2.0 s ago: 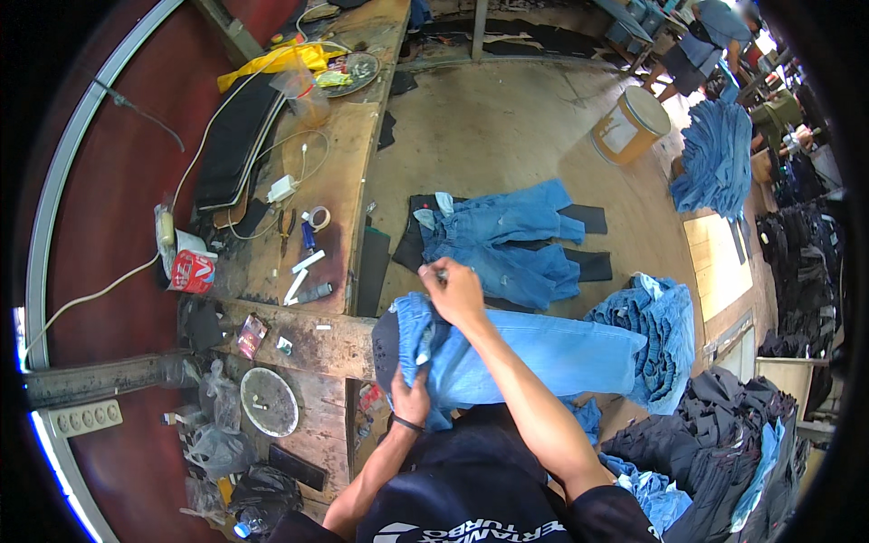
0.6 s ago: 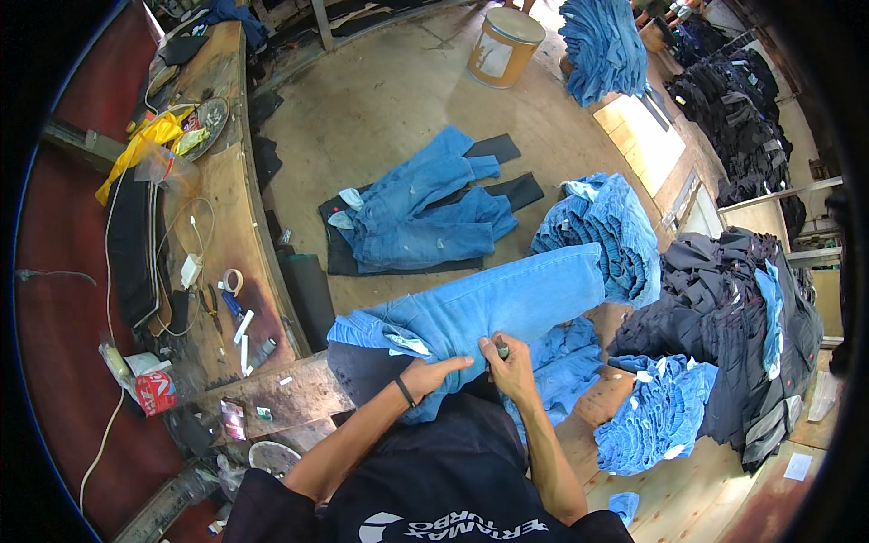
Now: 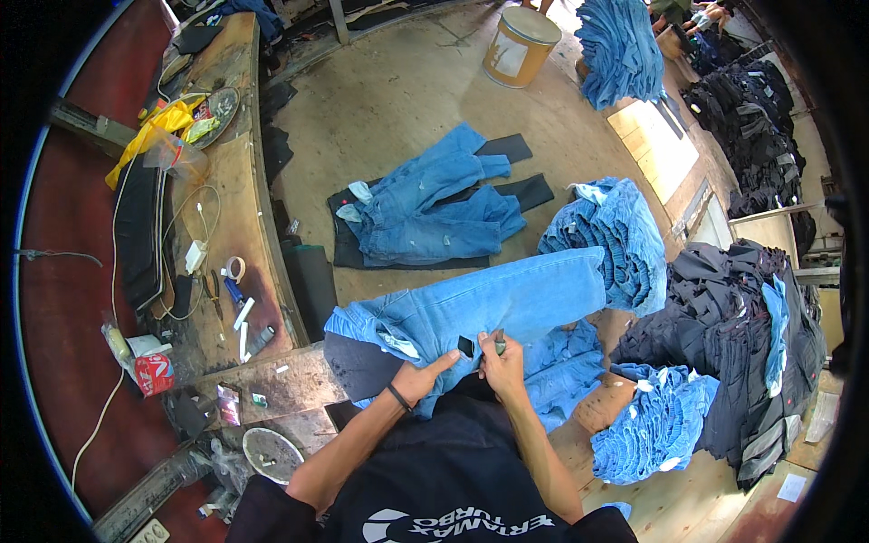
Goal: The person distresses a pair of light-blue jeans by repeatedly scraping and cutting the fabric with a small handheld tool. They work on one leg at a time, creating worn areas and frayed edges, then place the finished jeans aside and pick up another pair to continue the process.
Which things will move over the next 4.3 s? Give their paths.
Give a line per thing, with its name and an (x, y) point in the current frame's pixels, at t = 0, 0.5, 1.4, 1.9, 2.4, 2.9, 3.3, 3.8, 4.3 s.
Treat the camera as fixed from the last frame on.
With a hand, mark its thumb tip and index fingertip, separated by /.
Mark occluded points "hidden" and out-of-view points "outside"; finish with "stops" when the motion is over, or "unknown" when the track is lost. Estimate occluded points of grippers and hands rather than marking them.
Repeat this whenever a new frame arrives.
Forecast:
small handheld cutting tool: (498, 345) (494, 361) (491, 356) (485, 357) stops
left hand: (455, 352)/(450, 336) (451, 369)/(457, 352) (451, 357)/(454, 351) stops
right hand: (481, 332)/(482, 354) (476, 361)/(477, 360) (470, 357)/(468, 362) (464, 359)/(465, 366) stops

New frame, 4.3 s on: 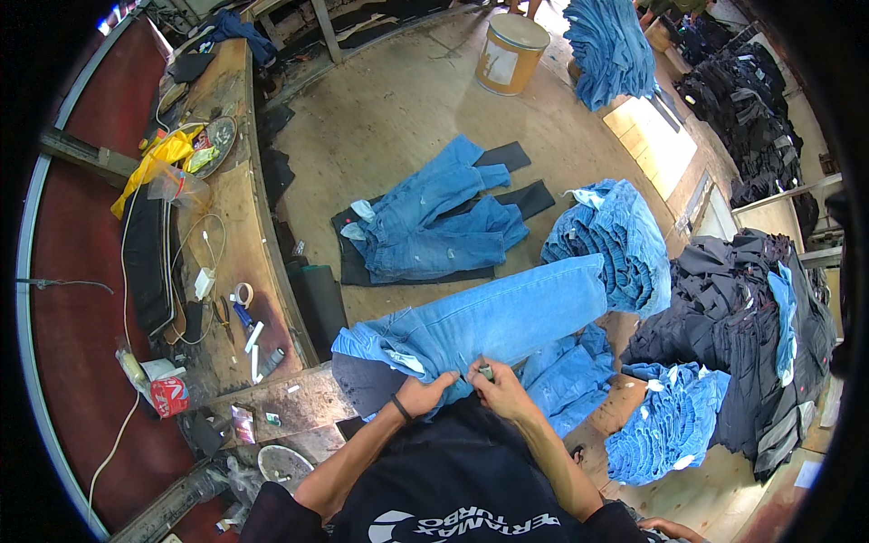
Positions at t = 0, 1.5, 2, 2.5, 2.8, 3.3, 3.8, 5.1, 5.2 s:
right hand: (468, 374)/(469, 382) (467, 369)/(470, 374) (466, 382)/(468, 379) (469, 379)/(475, 390) (464, 380)/(471, 387) (464, 381)/(473, 390) (465, 382)/(473, 393) (457, 389)/(471, 391) (459, 386)/(473, 390)

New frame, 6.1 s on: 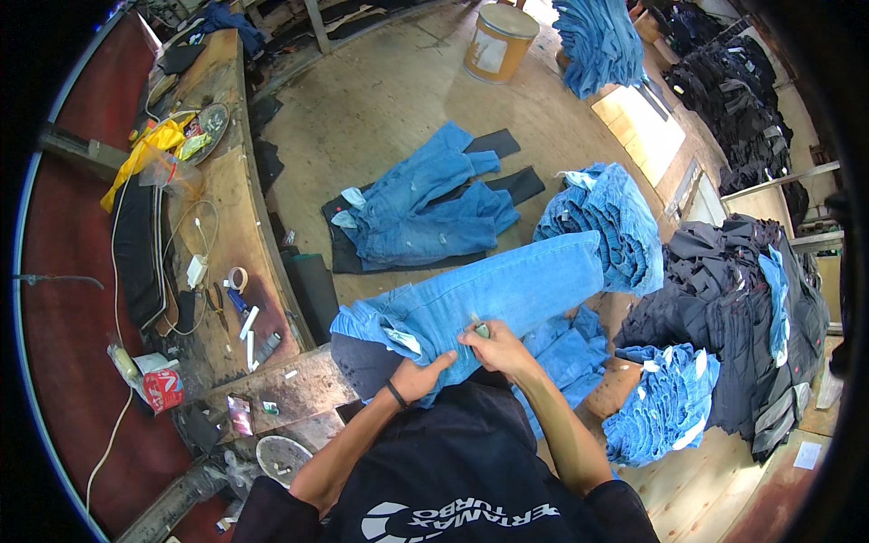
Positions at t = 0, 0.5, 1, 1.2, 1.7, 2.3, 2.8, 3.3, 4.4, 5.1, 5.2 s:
small handheld cutting tool: (481, 329) (481, 328) (477, 331) (482, 332) (489, 348) (483, 357) (486, 358) (487, 358) (511, 360) (498, 356) (499, 356)
left hand: (453, 356)/(451, 332) (458, 352)/(455, 329) (454, 350)/(454, 333) (455, 356)/(455, 335) (448, 355)/(447, 338) (451, 359)/(451, 342) (448, 363)/(451, 352) (456, 360)/(454, 344) (427, 372)/(434, 349) (410, 333)/(438, 329) (409, 333)/(438, 329)
right hand: (459, 336)/(467, 343) (459, 336)/(464, 338) (459, 336)/(462, 339) (462, 338)/(467, 345) (465, 355)/(473, 364) (463, 363)/(474, 369) (467, 362)/(475, 367) (465, 365)/(476, 371) (505, 356)/(505, 356) (497, 357)/(499, 349) (496, 358)/(498, 351)

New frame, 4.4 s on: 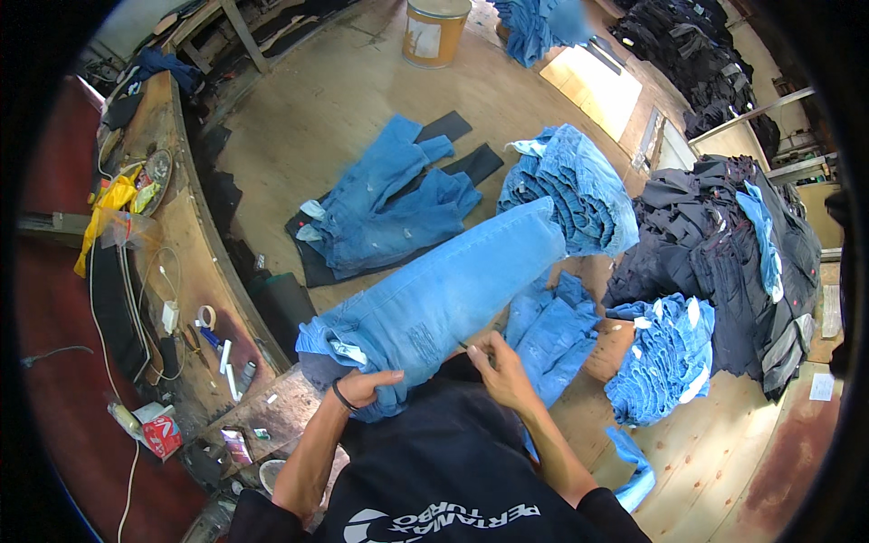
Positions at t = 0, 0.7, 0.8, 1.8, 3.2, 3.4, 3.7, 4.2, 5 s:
small handheld cutting tool: (479, 349) (464, 347) (464, 347) (449, 335) (449, 301) (439, 325) (443, 306) (440, 324) (455, 354)
left hand: (398, 374)/(404, 349) (372, 339)/(406, 329) (371, 339)/(405, 328) (367, 345)/(398, 331) stops
right hand: (471, 346)/(473, 345) (462, 349)/(464, 340) (461, 350)/(463, 341) (451, 335)/(449, 324) (439, 325)/(440, 314) (437, 326)/(436, 315) (439, 323)/(438, 313) (437, 321)/(438, 311) (453, 355)/(453, 342)

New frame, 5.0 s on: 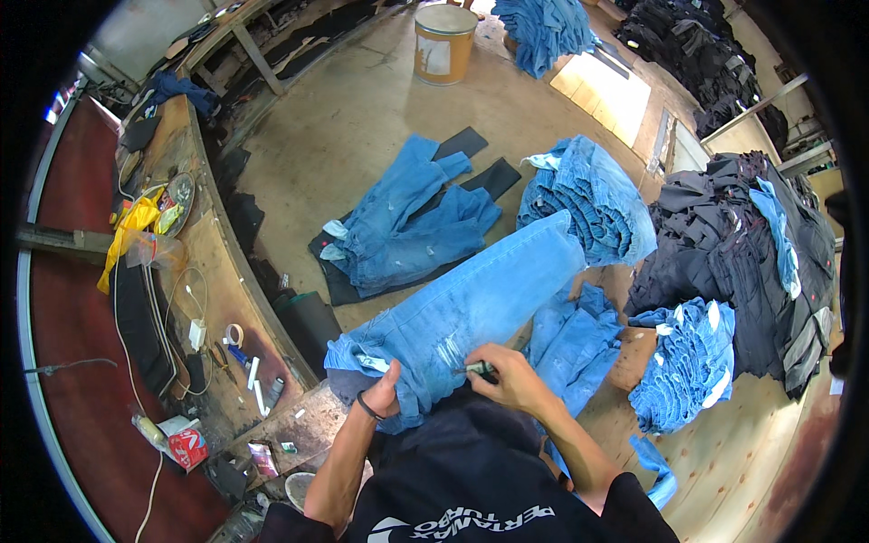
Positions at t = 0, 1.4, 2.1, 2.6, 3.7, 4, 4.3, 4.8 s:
small handheld cutting tool: (479, 368) (477, 334) (470, 346) (492, 354) (474, 369) stops
left hand: (390, 360)/(422, 349) (389, 363)/(420, 350) (393, 366)/(421, 351) (450, 375)/(447, 352) (451, 375)/(451, 361) stops
right hand: (477, 368)/(477, 356) (469, 338)/(471, 328) (467, 338)/(468, 330) (478, 358)/(480, 351) (463, 373)/(464, 365) stops

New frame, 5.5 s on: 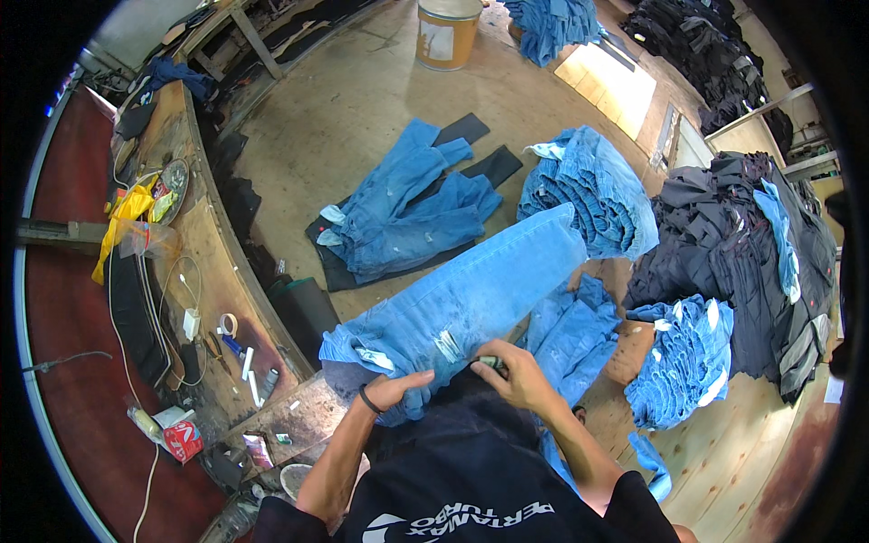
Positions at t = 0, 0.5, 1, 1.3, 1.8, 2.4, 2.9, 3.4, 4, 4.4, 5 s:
small handheld cutting tool: (487, 361) (482, 359) (497, 336) (476, 359) (489, 347) (493, 340) (474, 328) (489, 314) (464, 326) (462, 325) (469, 319)
left hand: (427, 373)/(430, 357) (418, 364)/(428, 354) (430, 366)/(434, 349) (452, 366)/(451, 349) (447, 368)/(446, 345) (417, 360)/(430, 350) unknown
right hand: (476, 364)/(481, 355) (480, 357)/(482, 348) (482, 346)/(487, 339) (466, 365)/(466, 356) (474, 347)/(479, 348) (478, 353)/(479, 344) (464, 335)/(468, 326) (472, 320)/(477, 316) (446, 330)/(448, 337) (446, 330)/(449, 337) (453, 322)/(459, 328)

